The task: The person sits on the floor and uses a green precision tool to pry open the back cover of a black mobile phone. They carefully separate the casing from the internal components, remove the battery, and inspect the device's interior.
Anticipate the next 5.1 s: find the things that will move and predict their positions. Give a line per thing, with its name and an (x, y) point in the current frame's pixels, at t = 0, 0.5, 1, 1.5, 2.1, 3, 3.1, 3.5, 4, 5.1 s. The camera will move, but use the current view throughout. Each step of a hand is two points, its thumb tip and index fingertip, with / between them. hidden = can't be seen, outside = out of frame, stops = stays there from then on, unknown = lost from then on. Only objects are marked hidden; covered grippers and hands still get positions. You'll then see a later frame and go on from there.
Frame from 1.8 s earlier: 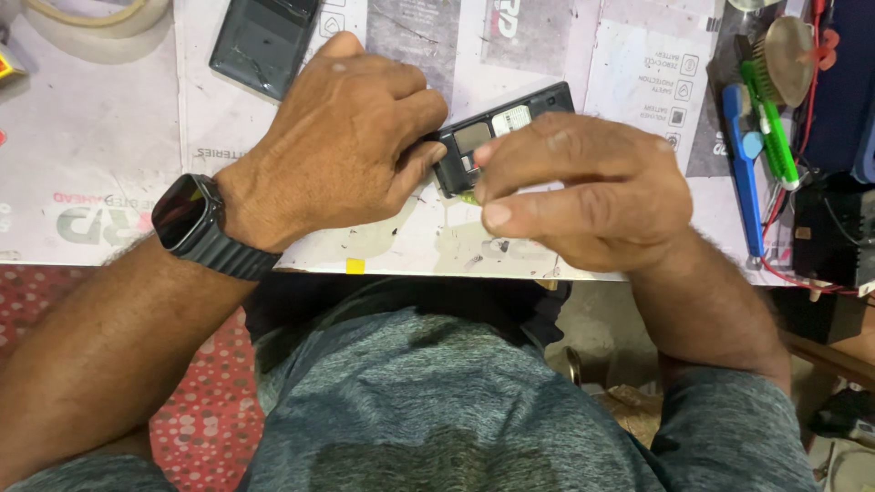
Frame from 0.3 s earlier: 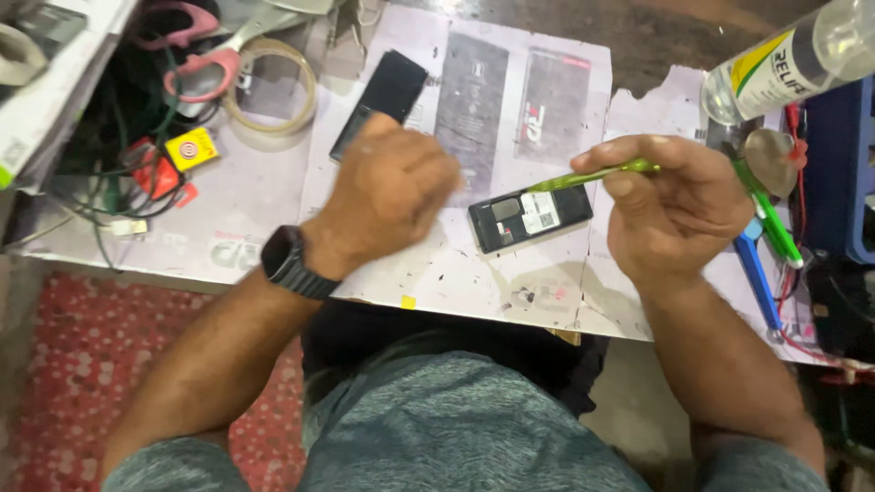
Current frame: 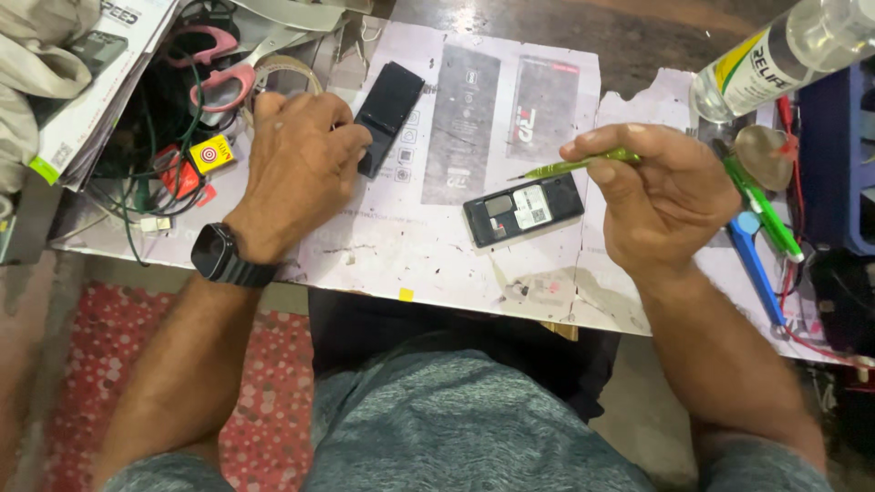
black keypad phone: (524, 209) (524, 209) (517, 216) (518, 132) (514, 156) (520, 149) (516, 145) (395, 157) (195, 156) (507, 200)
green precision screwdriver: (574, 164) (603, 108) (617, 79) (596, 79) (609, 72) (611, 105) (611, 108) (515, 136) (443, 135) (588, 81)
left hand: (360, 152)/(366, 144) (455, 208)/(445, 152) (473, 244)/(455, 197) (466, 147)/(467, 130) (476, 186)/(476, 145) (463, 165)/(447, 128) (453, 159)/(439, 119) (356, 160)/(364, 111) (231, 172)/(255, 133) (487, 217)/(484, 169)
right hand: (604, 157)/(628, 132) (604, 94)/(635, 55) (609, 91)/(605, 101) (586, 92)/(598, 58) (596, 83)/(609, 50) (596, 83)/(615, 106) (573, 112)/(591, 103) (500, 148)/(505, 138) (442, 145)/(450, 127) (556, 90)/(573, 79)

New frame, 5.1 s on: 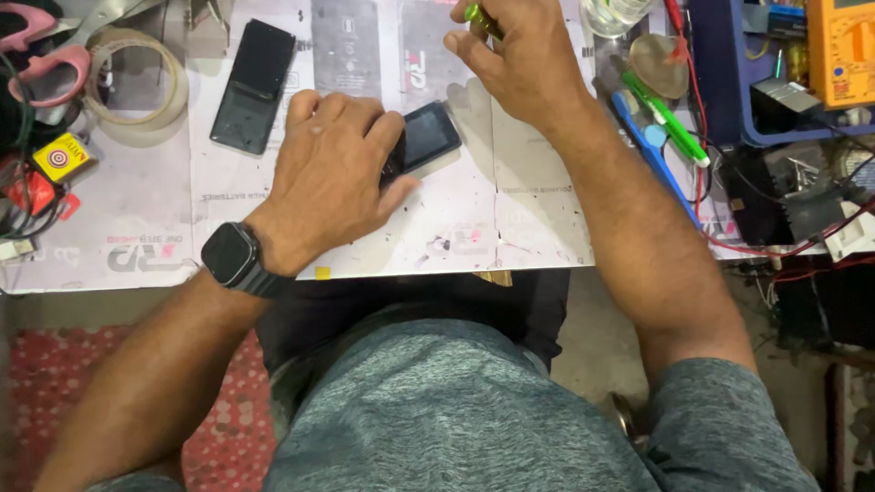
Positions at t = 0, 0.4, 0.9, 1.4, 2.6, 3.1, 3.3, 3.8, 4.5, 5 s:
black keypad phone: (401, 146) (385, 117) (394, 136) (378, 102) (36, 98) (312, 146) (389, 133) (369, 112) (187, 52) (58, 96)
green precision screwdriver: (480, 19) (484, 27) (480, 27) (496, 33) (289, 94) (452, 3) (492, 1) (511, 34) (443, 71) (353, 131)
left hand: (409, 180)/(392, 130) (387, 153)/(367, 103) (399, 173)/(391, 133) (375, 145)/(353, 88) outside/(45, 98) (326, 181)/(295, 132) (394, 174)/(378, 132) (380, 136)/(356, 99) (96, 47)/(200, 57) outside/(72, 91)
right hand: (451, 36)/(465, 20) (456, 36)/(468, 27) (453, 42)/(470, 26) (464, 25)/(473, 34) (287, 98)/(291, 91) (418, 20)/outside (458, 12)/outside (498, 48)/(519, 41) (425, 94)/(412, 76) (357, 127)/(354, 121)

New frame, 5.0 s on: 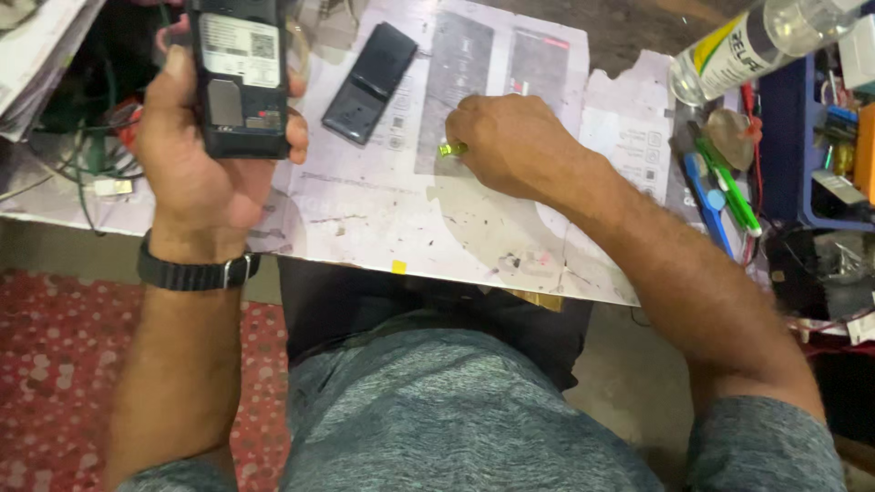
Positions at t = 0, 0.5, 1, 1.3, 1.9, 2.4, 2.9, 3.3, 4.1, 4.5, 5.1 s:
black keypad phone: (242, 57) (229, 60) (491, 147) (493, 173) (488, 96) (550, 131) (559, 140) (567, 137) (562, 163) (564, 166) (557, 182)
green precision screwdriver: (450, 149) (445, 81) (629, 67) (608, 94) (689, 164) stops
left hand: (159, 55)/(253, 56) (148, 58)/(236, 49) (486, 180)/(480, 134) (502, 208)/(491, 124) (475, 93)/(501, 86) (508, 140)/(528, 115) (516, 149)/(537, 91) (533, 139)/(541, 70) (522, 145)/(533, 129) (515, 149)/(526, 136) (545, 168)/(518, 145)
right hand: (464, 146)/(460, 141) (441, 94)/(444, 83) (624, 83)/(635, 74) (606, 109)/(618, 101) (608, 147)/(631, 94) (565, 169)/(563, 93) (561, 188)/(576, 106) (562, 186)/(574, 94) (553, 205)/(548, 121) (558, 216)/(538, 138) (571, 163)/(530, 172)

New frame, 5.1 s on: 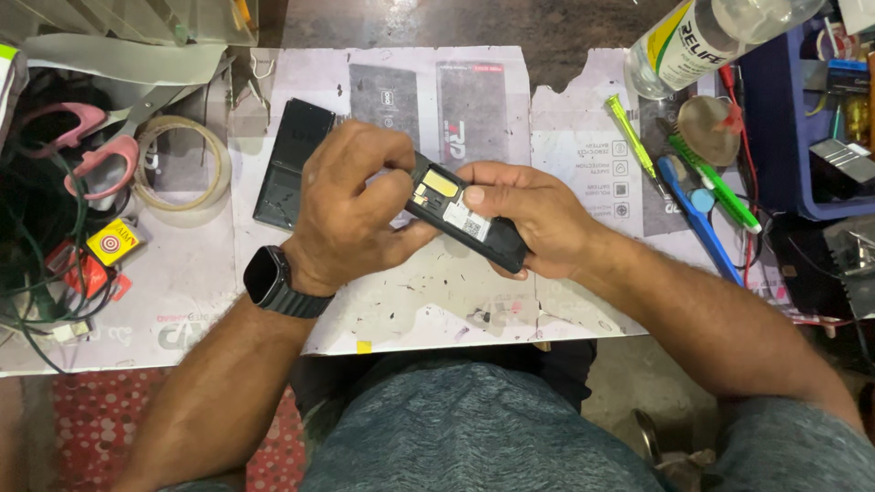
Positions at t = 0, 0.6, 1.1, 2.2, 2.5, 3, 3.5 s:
black keypad phone: (462, 213) (460, 209) (463, 210) (471, 142) (501, 193) (493, 220) (502, 219)
left hand: (444, 202)/(396, 196) (450, 199)/(392, 194) (453, 204)/(421, 193) (443, 162)/(434, 145) (455, 192)/(446, 146) (466, 211)/(436, 180) (455, 199)/(443, 185)
right hand: (473, 188)/(442, 202) (477, 188)/(445, 195) (477, 189)/(445, 193) (495, 126)/(492, 81) (494, 143)/(458, 117) (478, 191)/(426, 156) (473, 160)/(443, 171)

